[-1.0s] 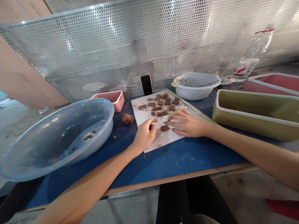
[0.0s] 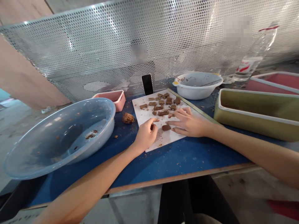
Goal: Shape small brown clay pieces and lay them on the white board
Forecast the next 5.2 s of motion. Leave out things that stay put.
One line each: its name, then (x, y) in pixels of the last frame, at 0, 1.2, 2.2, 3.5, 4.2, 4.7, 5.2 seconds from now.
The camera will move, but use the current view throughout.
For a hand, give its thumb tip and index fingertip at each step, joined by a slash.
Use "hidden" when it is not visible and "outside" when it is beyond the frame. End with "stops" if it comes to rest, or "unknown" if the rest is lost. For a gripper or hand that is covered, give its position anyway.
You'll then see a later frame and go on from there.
left hand: (154, 125)/(159, 122) (154, 124)/(158, 122) (154, 125)/(158, 122) (154, 127)/(156, 121) (163, 135)/(161, 139) (162, 135)/(162, 137) (158, 131)/(158, 132)
right hand: (172, 130)/(166, 125) (170, 133)/(163, 128) (169, 125)/(165, 124) (172, 127)/(169, 123) (170, 140)/(167, 126) (169, 143)/(165, 128) (172, 132)/(170, 125)

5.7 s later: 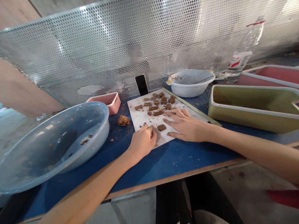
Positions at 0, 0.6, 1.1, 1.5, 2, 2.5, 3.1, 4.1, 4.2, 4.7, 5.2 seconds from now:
left hand: (154, 131)/(153, 134) (154, 130)/(154, 131) (153, 129)/(153, 130) (152, 129)/(153, 131) (152, 129)/(152, 133) (151, 130)/(152, 134) (151, 130)/(151, 134) (160, 136)/(160, 139) (161, 137)/(160, 140) (163, 139)/(161, 142) (153, 132)/(155, 134)
right hand: (168, 135)/(163, 125) (171, 138)/(161, 132) (174, 137)/(164, 133) (163, 136)/(155, 127) (163, 136)/(156, 129) (164, 134)/(157, 129) (164, 134)/(157, 130) (168, 143)/(164, 126) (167, 144)/(163, 127) (166, 141)/(164, 128) (164, 129)/(163, 126)

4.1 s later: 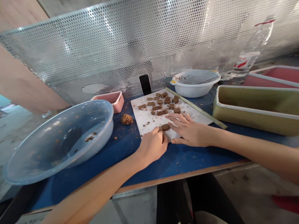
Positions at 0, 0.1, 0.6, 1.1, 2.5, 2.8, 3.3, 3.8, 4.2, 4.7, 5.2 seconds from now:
left hand: (164, 136)/(163, 139) (165, 136)/(163, 139) (166, 138)/(164, 142) (157, 131)/(159, 133) (158, 130)/(161, 125) (158, 130)/(161, 125) (158, 131)/(161, 125) (158, 131)/(161, 126) (158, 131)/(161, 127) (169, 137)/(171, 136) (173, 145)/(166, 153)
right hand: (171, 142)/(167, 126) (170, 144)/(167, 126) (169, 140)/(167, 127) (168, 129)/(167, 125) (175, 132)/(164, 131) (176, 132)/(165, 131) (176, 132)/(166, 130) (175, 133)/(165, 129) (174, 133)/(164, 128) (173, 131)/(166, 129) (172, 131)/(164, 129)

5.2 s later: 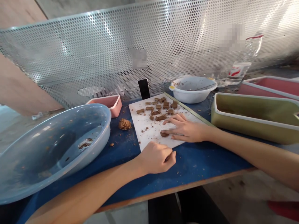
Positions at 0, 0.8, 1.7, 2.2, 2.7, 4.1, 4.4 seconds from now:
left hand: (174, 153)/(166, 161) (177, 177)/(164, 179) (175, 170)/(162, 175) (174, 169)/(163, 175) (173, 167)/(163, 174) stops
right hand: (172, 138)/(163, 135) (171, 139)/(163, 136) (171, 138)/(164, 136) (174, 140)/(166, 138) (173, 139)/(164, 136) (168, 133)/(164, 131) (169, 131)/(167, 132)

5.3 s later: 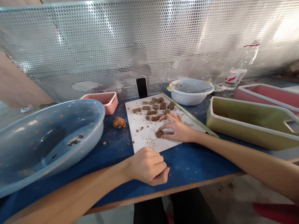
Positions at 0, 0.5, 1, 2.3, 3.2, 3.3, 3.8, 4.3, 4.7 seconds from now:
right hand: (160, 137)/(158, 132) (163, 134)/(160, 130) (163, 134)/(160, 129) (160, 134)/(157, 123) (162, 130)/(156, 126) (165, 135)/(158, 133) (168, 139)/(161, 139) (166, 141)/(157, 136) (166, 139)/(159, 137)

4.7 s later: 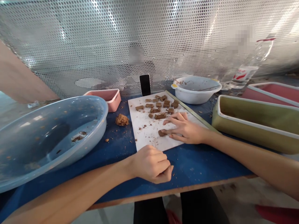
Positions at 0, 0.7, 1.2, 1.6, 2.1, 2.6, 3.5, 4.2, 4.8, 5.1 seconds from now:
left hand: (170, 165)/(159, 173) (170, 165)/(159, 173) (170, 165)/(159, 173) (169, 165)/(159, 173) (170, 166)/(159, 173) (170, 165)/(159, 173) (169, 164)/(159, 173) (170, 165)/(159, 172) (162, 142)/(163, 138) (160, 137)/(161, 131)
right hand: (170, 138)/(162, 136) (173, 139)/(164, 137) (174, 140)/(166, 138) (175, 139)/(167, 138) (174, 138)/(168, 137) (172, 139)/(163, 135) (170, 138)/(162, 135) (173, 137)/(167, 135) (173, 137)/(169, 139) (172, 138)/(167, 139)

